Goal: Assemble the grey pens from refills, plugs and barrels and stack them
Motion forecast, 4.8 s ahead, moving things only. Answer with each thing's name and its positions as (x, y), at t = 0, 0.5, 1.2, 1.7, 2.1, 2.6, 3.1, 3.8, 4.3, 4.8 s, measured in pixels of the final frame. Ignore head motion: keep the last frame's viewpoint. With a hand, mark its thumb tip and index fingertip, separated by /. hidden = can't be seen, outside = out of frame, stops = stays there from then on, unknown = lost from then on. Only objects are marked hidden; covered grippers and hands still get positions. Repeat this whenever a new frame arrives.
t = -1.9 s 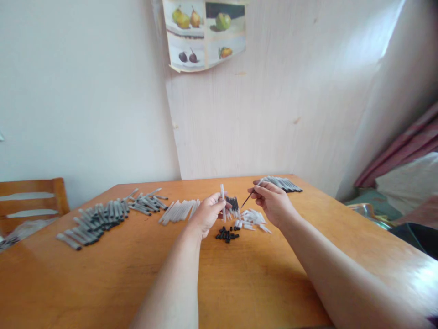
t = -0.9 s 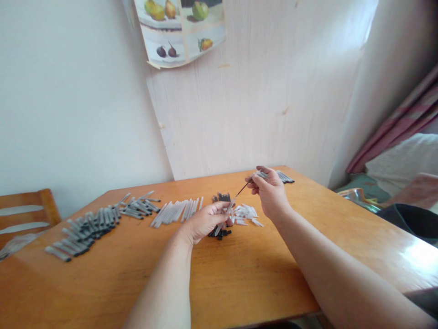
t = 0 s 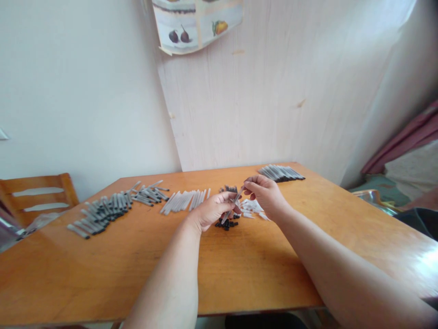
translucent grey pen barrel: (229, 209) (230, 207) (227, 199) (225, 198) (225, 198) (229, 202) (230, 206) stops
left hand: (239, 206)/(243, 198) (238, 203)/(241, 195) (230, 199)/(235, 192) (228, 197)/(233, 191) (229, 198)/(233, 191) (234, 202)/(239, 194) (237, 205)/(241, 198) (239, 207)/(243, 199) (238, 205)/(243, 199) (242, 208)/(245, 200)
right hand: (246, 184)/(246, 185) (245, 187)/(240, 187) (245, 203)/(243, 203) (242, 225)/(237, 226) (243, 218)/(240, 218) (248, 185)/(248, 184) (247, 188)/(247, 186) (246, 189)/(245, 187) (245, 186)/(244, 191) (243, 187)/(251, 195)

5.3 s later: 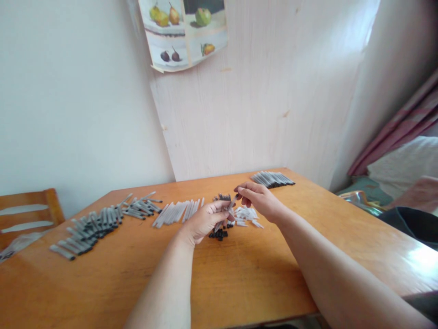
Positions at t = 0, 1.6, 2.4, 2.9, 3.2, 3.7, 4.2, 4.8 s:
translucent grey pen barrel: (225, 212) (214, 199) (214, 197) (215, 196) (214, 197) (213, 198) (213, 193) (204, 194)
small black end plug: (237, 196) hidden hidden hidden hidden hidden (198, 185) (188, 184)
left hand: (232, 214)/(236, 205) (197, 192)/(198, 190) (195, 192)/(195, 188) (194, 190)/(194, 188) (194, 190)/(195, 188) (194, 190)/(194, 187) (212, 194)/(214, 190) (209, 193)/(208, 193)
right hand: (238, 189)/(238, 196) (224, 203)/(226, 212) (223, 204)/(226, 205) (223, 202)/(224, 208) (224, 202)/(226, 207) (225, 201)/(228, 212) (227, 198)/(230, 210) (237, 212)/(235, 212)

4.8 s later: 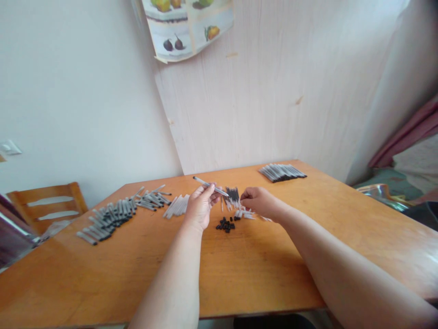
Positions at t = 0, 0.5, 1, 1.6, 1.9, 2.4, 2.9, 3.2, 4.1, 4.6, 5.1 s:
right hand: (244, 204)/(242, 204) (249, 217)/(248, 217) (252, 221)/(249, 222) (239, 194)/(243, 195) (236, 196)/(238, 198) (235, 196)/(237, 198) (234, 197)/(237, 197) (234, 195)/(239, 197) (235, 194)/(240, 196) (233, 196)/(236, 198) (241, 192)/(242, 196)

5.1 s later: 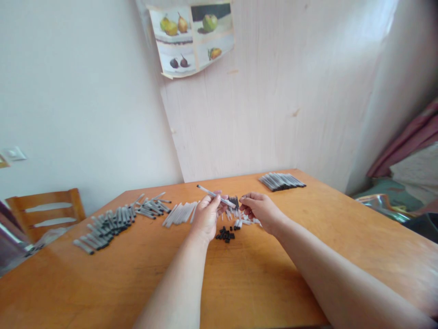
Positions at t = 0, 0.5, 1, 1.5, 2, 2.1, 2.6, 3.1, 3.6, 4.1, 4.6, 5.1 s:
translucent grey pen barrel: (215, 196) (219, 198) (226, 202) (232, 205) (243, 186) (253, 181) hidden hidden hidden hidden hidden hidden
small black end plug: (198, 186) (204, 184) (238, 196) hidden hidden hidden hidden hidden hidden hidden hidden hidden
clear pen cap: (231, 205) (234, 212) (233, 200) (232, 189) (232, 180) (241, 174) hidden hidden hidden hidden hidden hidden
left hand: (221, 197)/(221, 194) (224, 198)/(224, 194) (225, 206)/(229, 200) (221, 207)/(226, 202) (212, 202)/(211, 193) (211, 202)/(209, 194) (210, 202)/(208, 195) (210, 203)/(208, 197) stops
right hand: (241, 201)/(243, 205) (243, 199)/(244, 203) (241, 195)/(243, 202) (242, 207)/(242, 211) (254, 191)/(254, 195) (261, 185)/(261, 190) (293, 179)/(292, 183) (287, 180)/(287, 183) (284, 182)/(285, 185) stops

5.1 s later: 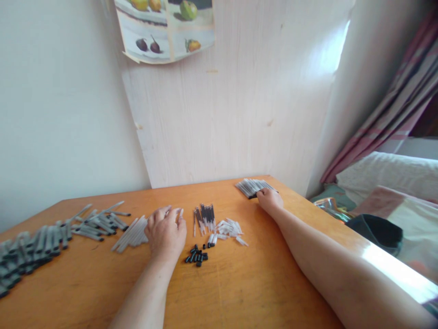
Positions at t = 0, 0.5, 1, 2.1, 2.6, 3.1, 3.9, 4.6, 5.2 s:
translucent grey pen barrel: hidden hidden hidden (190, 209) (168, 216) (174, 215) (183, 215) (198, 229) (199, 232)
thin black ink refill: hidden hidden hidden hidden hidden (189, 223) (218, 209) (226, 200) (223, 205)
left hand: (179, 218)/(179, 212) (158, 218)/(161, 212) (178, 226)/(173, 227) (193, 212)/(194, 208) (167, 203)/(171, 208) unknown
right hand: (260, 193)/(259, 196) (259, 189)/(258, 190) (247, 189)/(245, 190) (211, 218)/(208, 218) (203, 226)/(204, 227) (199, 230)/(200, 224) (219, 208)/(218, 202) (242, 189)/(239, 186) (236, 193)/(235, 190)

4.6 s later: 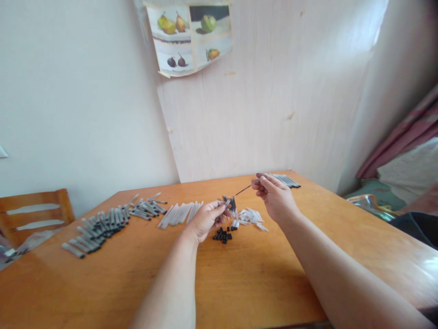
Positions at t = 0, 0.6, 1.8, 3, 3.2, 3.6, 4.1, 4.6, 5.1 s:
thin black ink refill: (246, 188) (244, 193) (233, 204) hidden hidden hidden hidden hidden hidden
right hand: (261, 178)/(258, 176) (255, 181)/(254, 180) (236, 202)/(235, 204) (240, 231)/(238, 232) (239, 221)/(238, 221) (239, 199)/(240, 199) (239, 201)/(238, 202) stops

